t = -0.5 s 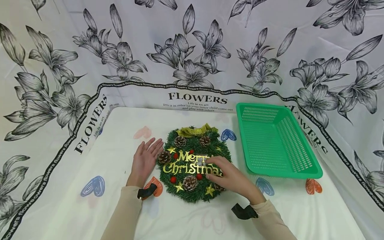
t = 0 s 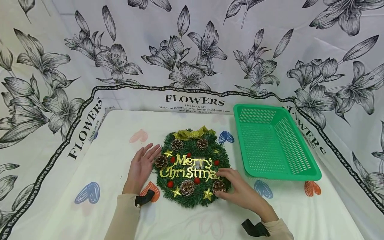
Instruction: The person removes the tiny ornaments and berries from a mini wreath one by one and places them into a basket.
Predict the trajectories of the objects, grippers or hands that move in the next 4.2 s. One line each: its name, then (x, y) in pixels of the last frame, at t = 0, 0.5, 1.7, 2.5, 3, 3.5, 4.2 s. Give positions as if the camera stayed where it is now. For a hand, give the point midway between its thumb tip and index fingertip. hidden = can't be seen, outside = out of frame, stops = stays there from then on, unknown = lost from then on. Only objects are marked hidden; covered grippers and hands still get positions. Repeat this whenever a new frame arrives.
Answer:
small brown pine cone: (219, 187) (219, 187) (220, 188) (217, 182) (214, 178) (215, 173) (215, 170)
right hand: (211, 184) (213, 187) (213, 190) (208, 183) (206, 178) (205, 174) (205, 171)

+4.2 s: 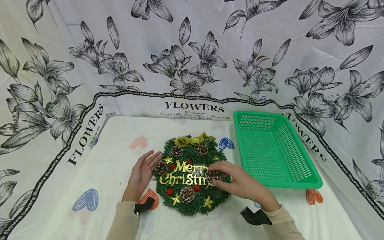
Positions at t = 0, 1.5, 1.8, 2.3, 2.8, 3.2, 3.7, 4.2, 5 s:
small brown pine cone: (215, 177) (218, 160) (219, 155) (221, 148) (223, 142) (229, 136) (236, 130) (243, 125) (251, 119)
right hand: (205, 177) (211, 161) (212, 157) (214, 149) (217, 143) (223, 138) (230, 130) (236, 124) (246, 117)

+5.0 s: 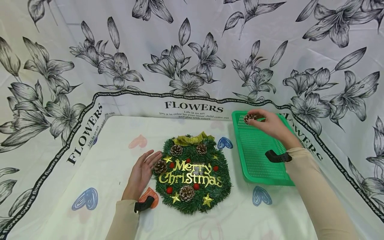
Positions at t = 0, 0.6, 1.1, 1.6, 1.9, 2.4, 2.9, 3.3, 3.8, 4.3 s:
small brown pine cone: (250, 119) (251, 119) (251, 122) (250, 125) (248, 128) (246, 132) (245, 136) (244, 138) (245, 141) (245, 142)
right hand: (245, 117) (246, 116) (246, 120) (244, 123) (242, 126) (241, 131) (240, 134) (239, 137) (239, 141) (239, 141)

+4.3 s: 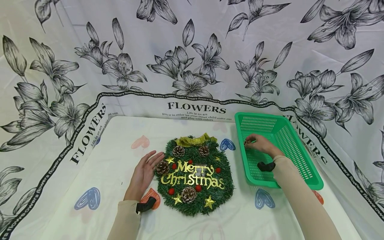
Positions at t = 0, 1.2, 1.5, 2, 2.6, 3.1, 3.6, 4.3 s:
right hand: (242, 143) (241, 145) (242, 141) (244, 133) (242, 127) (237, 129) (231, 132) (225, 138)

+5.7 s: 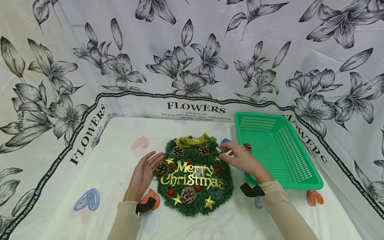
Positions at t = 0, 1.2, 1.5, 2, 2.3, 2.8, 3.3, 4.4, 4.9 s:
small red berry: (217, 170) (217, 170) (217, 169) (218, 169) (218, 170) (218, 170) (216, 167) (207, 159) (212, 153)
right hand: (214, 153) (209, 168) (209, 170) (210, 172) (211, 173) (211, 172) (210, 171) (201, 161) (206, 154)

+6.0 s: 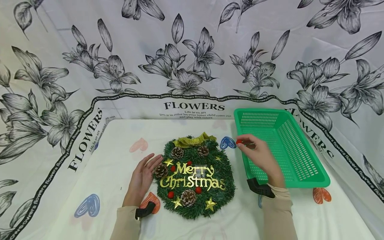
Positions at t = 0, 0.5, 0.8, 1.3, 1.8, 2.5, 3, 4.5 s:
small red berry: (239, 142) (249, 142) (253, 142) (256, 146) (256, 147) hidden hidden hidden
right hand: (233, 142) (244, 141) (248, 142) (251, 147) (251, 148) (248, 141) (232, 145) (194, 171)

